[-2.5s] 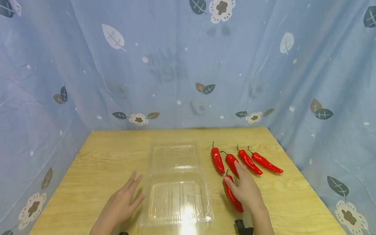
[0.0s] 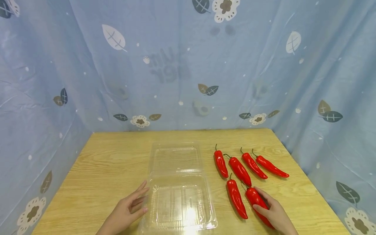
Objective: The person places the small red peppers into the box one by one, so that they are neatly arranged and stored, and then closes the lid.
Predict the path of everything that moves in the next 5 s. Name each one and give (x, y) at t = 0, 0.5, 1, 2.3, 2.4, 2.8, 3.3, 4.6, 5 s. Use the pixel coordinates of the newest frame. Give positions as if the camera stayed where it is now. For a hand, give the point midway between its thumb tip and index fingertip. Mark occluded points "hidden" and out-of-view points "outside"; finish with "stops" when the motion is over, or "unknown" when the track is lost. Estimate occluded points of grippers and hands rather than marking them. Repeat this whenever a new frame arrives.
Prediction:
plump red chili pepper: (258, 206) (259, 206) (259, 207) (258, 204) (258, 203) (256, 202) (252, 202) (223, 195) (216, 189)
right hand: (254, 197) (256, 197) (255, 197) (254, 193) (254, 193) (253, 192) (248, 191) (220, 187) (212, 183)

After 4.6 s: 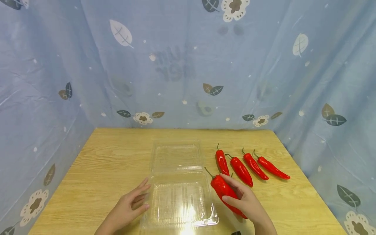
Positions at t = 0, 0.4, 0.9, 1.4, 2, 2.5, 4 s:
plump red chili pepper: (226, 195) (219, 188) (200, 192) (187, 199) (184, 205) (183, 210) (184, 213)
right hand: (223, 186) (215, 182) (195, 186) (181, 196) (178, 205) (178, 212) (177, 214)

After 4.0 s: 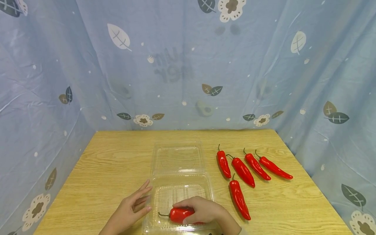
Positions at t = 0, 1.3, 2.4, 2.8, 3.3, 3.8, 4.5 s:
right hand: (178, 216) (177, 207) (182, 198) (192, 192) (207, 189) (223, 188) (235, 185)

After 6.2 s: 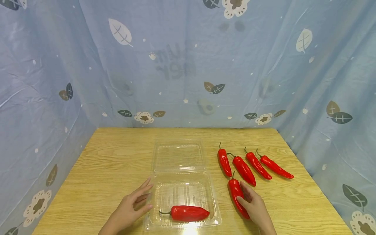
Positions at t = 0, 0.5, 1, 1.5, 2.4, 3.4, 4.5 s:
red chili pepper: (237, 198) (236, 198) (236, 199) (235, 198) (237, 198) (234, 197) (228, 195)
right hand: (240, 190) (237, 191) (237, 192) (236, 193) (236, 191) (234, 190) (232, 189)

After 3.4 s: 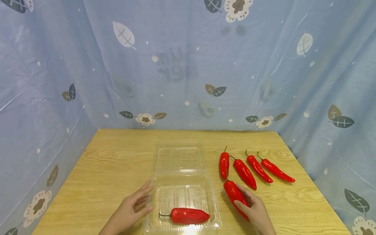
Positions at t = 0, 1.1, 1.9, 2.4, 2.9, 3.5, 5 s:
red chili pepper: (236, 198) (232, 196) (227, 193) (218, 192) (208, 192) (201, 193) (189, 197)
right hand: (235, 193) (232, 192) (226, 189) (218, 189) (208, 189) (200, 191) (185, 196)

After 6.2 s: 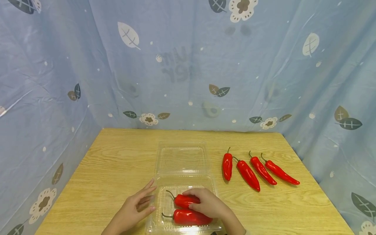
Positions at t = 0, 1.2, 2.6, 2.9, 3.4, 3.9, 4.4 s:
right hand: (186, 203) (185, 198) (191, 187) (196, 185) (210, 178) (227, 177) (247, 172)

